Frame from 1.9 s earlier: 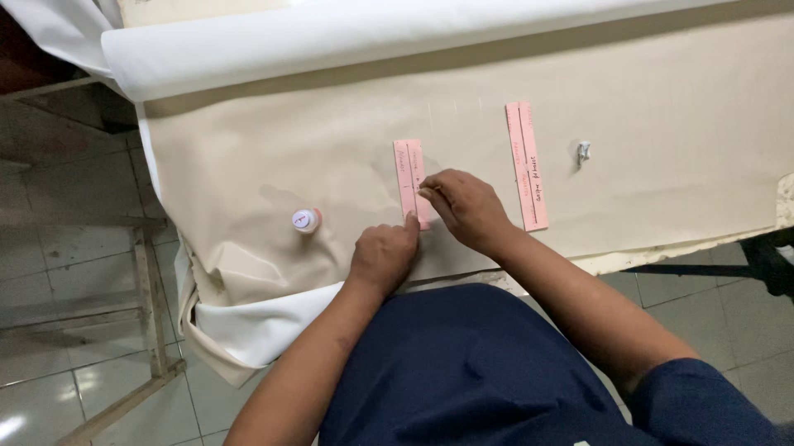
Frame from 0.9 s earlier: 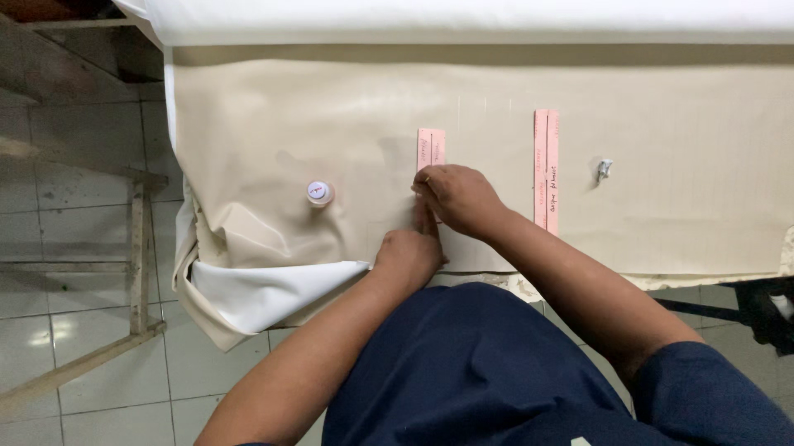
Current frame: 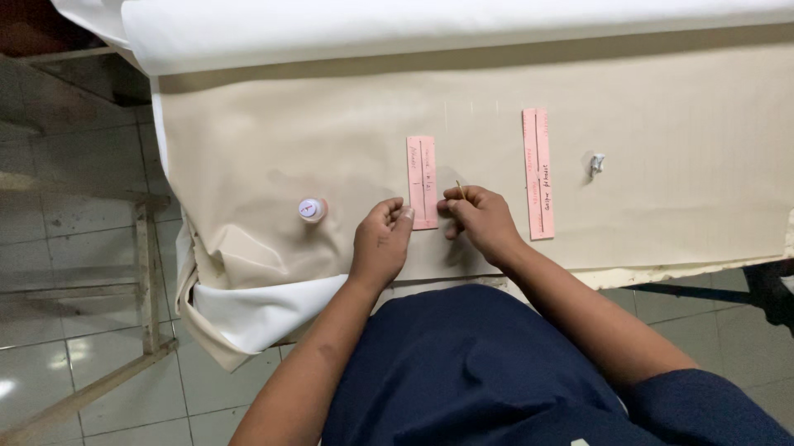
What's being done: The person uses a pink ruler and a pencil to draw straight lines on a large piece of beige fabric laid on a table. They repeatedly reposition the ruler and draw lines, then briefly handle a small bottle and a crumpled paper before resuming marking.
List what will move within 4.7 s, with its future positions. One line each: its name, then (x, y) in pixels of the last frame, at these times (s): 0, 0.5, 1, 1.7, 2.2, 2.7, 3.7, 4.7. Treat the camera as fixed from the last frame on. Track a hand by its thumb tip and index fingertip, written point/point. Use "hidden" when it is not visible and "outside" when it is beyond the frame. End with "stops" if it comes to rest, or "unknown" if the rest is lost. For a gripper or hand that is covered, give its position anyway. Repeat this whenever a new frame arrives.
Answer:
short pink ruler strip: (422, 182) (430, 215) (426, 235) (427, 227) stops
thin yellow pencil: (460, 191) (449, 228) (447, 238) (448, 238) (449, 238) (470, 188) (442, 183) (472, 177)
left hand: (411, 210)/(402, 198) (427, 240)/(420, 233) (421, 236)/(408, 220) (419, 224)/(408, 228) (419, 225)/(409, 231) (420, 224)/(411, 230) (422, 223)/(411, 230) (417, 228)/(408, 227)
right hand: (454, 202)/(445, 198) (440, 237)/(442, 238) (437, 247)/(439, 261) (438, 246)/(451, 261) (439, 243)/(452, 252) (471, 180)/(459, 184) (435, 184)/(428, 180) (470, 175)/(465, 179)

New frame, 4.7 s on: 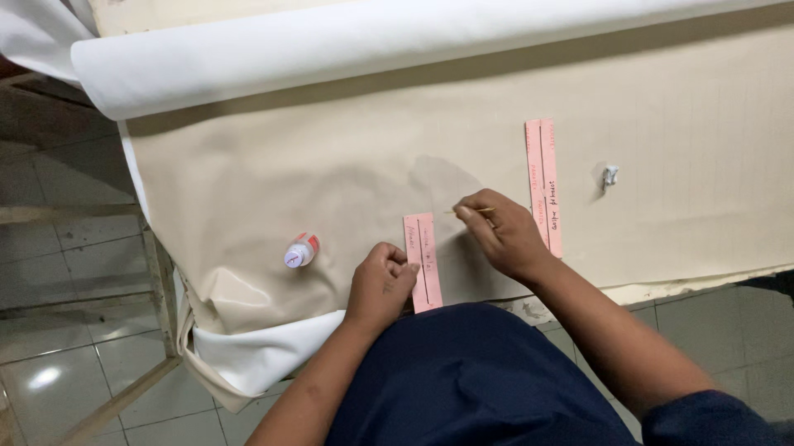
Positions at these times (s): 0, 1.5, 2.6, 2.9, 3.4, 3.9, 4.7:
short pink ruler strip: (423, 261) (412, 161) stops
thin yellow pencil: (469, 211) hidden (423, 143) (423, 138) (423, 138) (427, 136) (438, 131)
left hand: (413, 263)/(404, 261) (412, 191)/(405, 170) (408, 220)/(404, 184) (409, 218)/(405, 184) (409, 220)/(403, 186) (409, 219)/(404, 184) (408, 219)/(417, 182)
right hand: (466, 210)/(461, 211) (439, 238)/(428, 212) (419, 147)/(421, 129) (420, 142)/(418, 110) (420, 144)/(419, 114) (424, 144)/(424, 118) (427, 134)/(422, 125)

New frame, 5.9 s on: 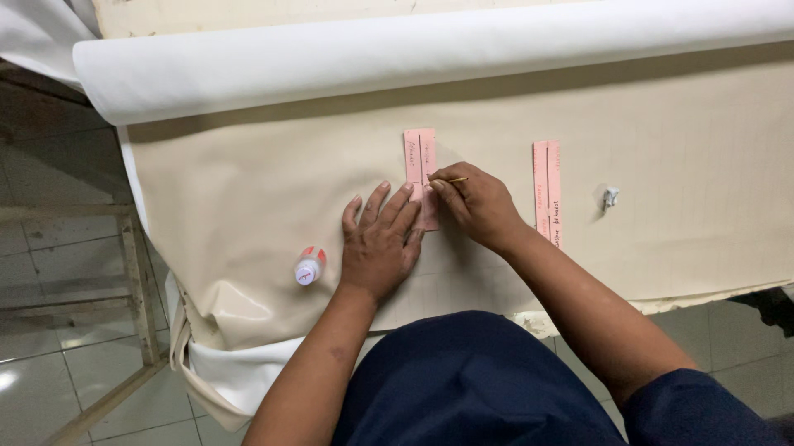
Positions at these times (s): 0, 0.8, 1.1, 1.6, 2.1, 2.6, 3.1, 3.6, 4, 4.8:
thin yellow pencil: (447, 182) (449, 208) (438, 189) (436, 189) (420, 201) (413, 161) (406, 120) (423, 121) (442, 120) (457, 127)
left hand: (420, 228)/(418, 200) (418, 232)/(414, 211) (419, 234)/(414, 210) (420, 233)/(419, 212) (431, 267)/(435, 225) (440, 254)/(435, 222) (433, 229)/(431, 220) (431, 211)/(433, 206) (420, 206)/(424, 188) (417, 212)/(427, 177)
right hand: (438, 183)/(436, 177) (453, 204)/(446, 202) (438, 205)/(437, 170) (437, 204)/(436, 172) (420, 208)/(417, 196) (411, 215)/(415, 209) (405, 122)/(412, 121) (422, 120)/(429, 119) (442, 119)/(448, 118) (460, 129)/(459, 124)

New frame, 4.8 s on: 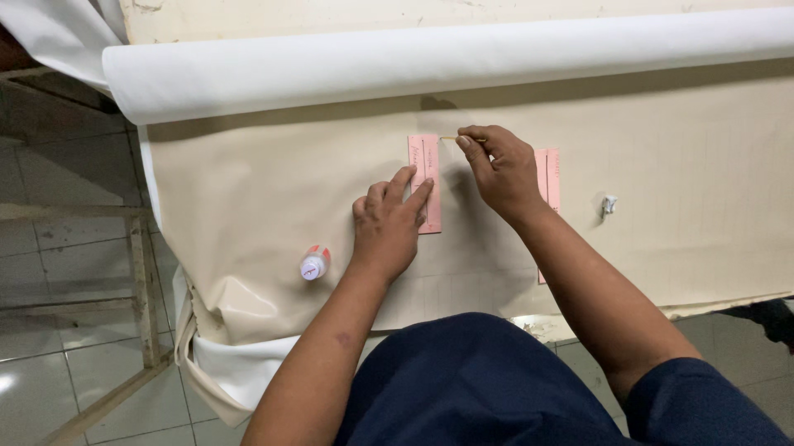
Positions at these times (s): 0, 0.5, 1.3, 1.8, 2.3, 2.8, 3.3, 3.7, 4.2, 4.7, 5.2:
short pink ruler strip: (424, 182) (424, 182) (416, 195) (394, 239) (409, 232) (416, 223) (431, 241) (429, 236) stops
thin yellow pencil: (460, 138) (455, 212) (458, 219) (455, 252) (479, 260) (479, 260) hidden hidden hidden (482, 210) (440, 185)
left hand: (421, 218)/(431, 185) (419, 220)/(431, 184) (414, 229)/(402, 199) (394, 254)/(381, 233) (401, 247)/(396, 222) (407, 240)/(401, 219) (424, 254)/(419, 222) (422, 250)/(417, 217) stops
right hand: (464, 139)/(463, 134) (453, 215)/(454, 209) (453, 224)/(432, 224) (449, 263)/(436, 260) (470, 266)/(460, 267) (469, 264)/(457, 266) (452, 276)/(446, 270) (450, 276)/(444, 269) (449, 275)/(443, 269) (481, 202)/(472, 208) (440, 188)/(433, 182)

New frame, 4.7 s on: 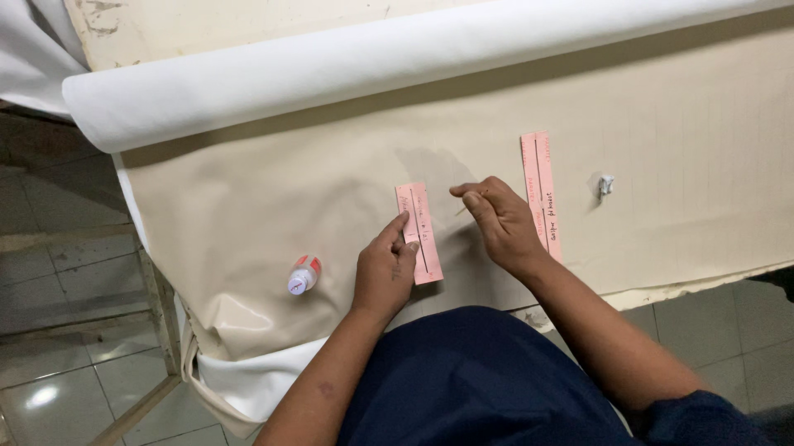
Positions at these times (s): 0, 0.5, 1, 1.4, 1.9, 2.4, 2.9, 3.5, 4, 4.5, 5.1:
short pink ruler strip: (419, 233) (418, 233) (418, 232) (417, 231) (435, 255) (470, 234) (476, 219) (471, 220) (381, 232) stops
thin yellow pencil: (470, 203) (425, 182) (432, 185) (437, 181) (464, 244) (490, 245) (498, 238) (494, 235) (415, 236) (464, 245) (459, 248)
small bottle with white cap and red label: (304, 275) (304, 275) (304, 275) (304, 275) (304, 275) (283, 278) (283, 267) (245, 210) stops
left hand: (413, 247)/(406, 213) (411, 246)/(404, 213) (412, 246)/(404, 213) (410, 244)/(402, 211) (426, 269)/(425, 260) (333, 269)/(297, 281) (307, 252)/(279, 230) (261, 220)/(212, 208) (383, 282)/(370, 220) (387, 291)/(380, 231) (388, 291)/(382, 235)
right hand: (468, 196)/(460, 202) (425, 185)/(418, 179) (429, 188)/(427, 183) (434, 183)/(435, 178) (455, 252)/(459, 266) (472, 251)/(491, 263) (478, 240)/(486, 238) (475, 241)/(482, 244) (407, 244)/(405, 232) (446, 248)/(439, 242) (443, 249)/(437, 244)

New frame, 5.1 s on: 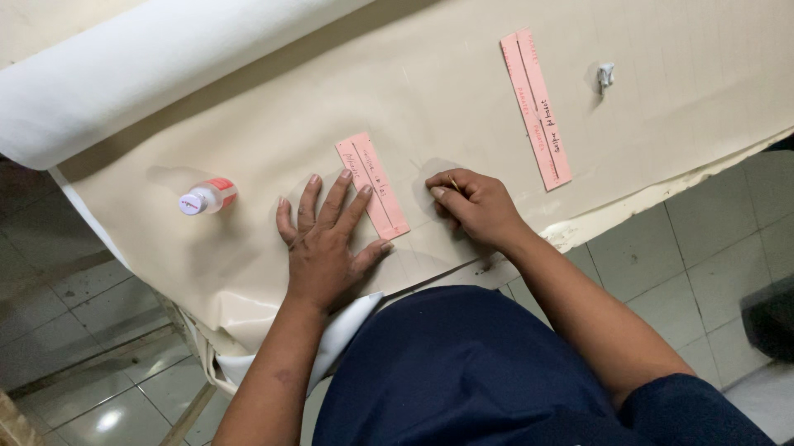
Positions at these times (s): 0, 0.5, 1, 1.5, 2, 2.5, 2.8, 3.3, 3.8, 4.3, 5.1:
thin yellow pencil: (455, 186) (434, 203) hidden hidden hidden hidden hidden (445, 223) (412, 205) (396, 219) (377, 210)
left hand: (390, 249)/(368, 192) (389, 250)/(369, 196) (389, 249)/(370, 196) (386, 248)/(371, 196) (384, 246)/(366, 198) (384, 244)/(364, 196) (384, 245)/(364, 197) (384, 243)/(366, 196) (383, 234)/(367, 195) (385, 232)/(369, 188) (376, 219)/(352, 162)
right hand: (438, 192)/(430, 188) (423, 214)/(419, 197) (411, 233)/(413, 200) (411, 231)/(414, 200) (411, 231)/(400, 205) (410, 233)/(400, 206) (411, 233)/(400, 204) (444, 207)/(430, 205) (409, 214)/(399, 200) (398, 224)/(392, 210) (384, 230)/(375, 210)

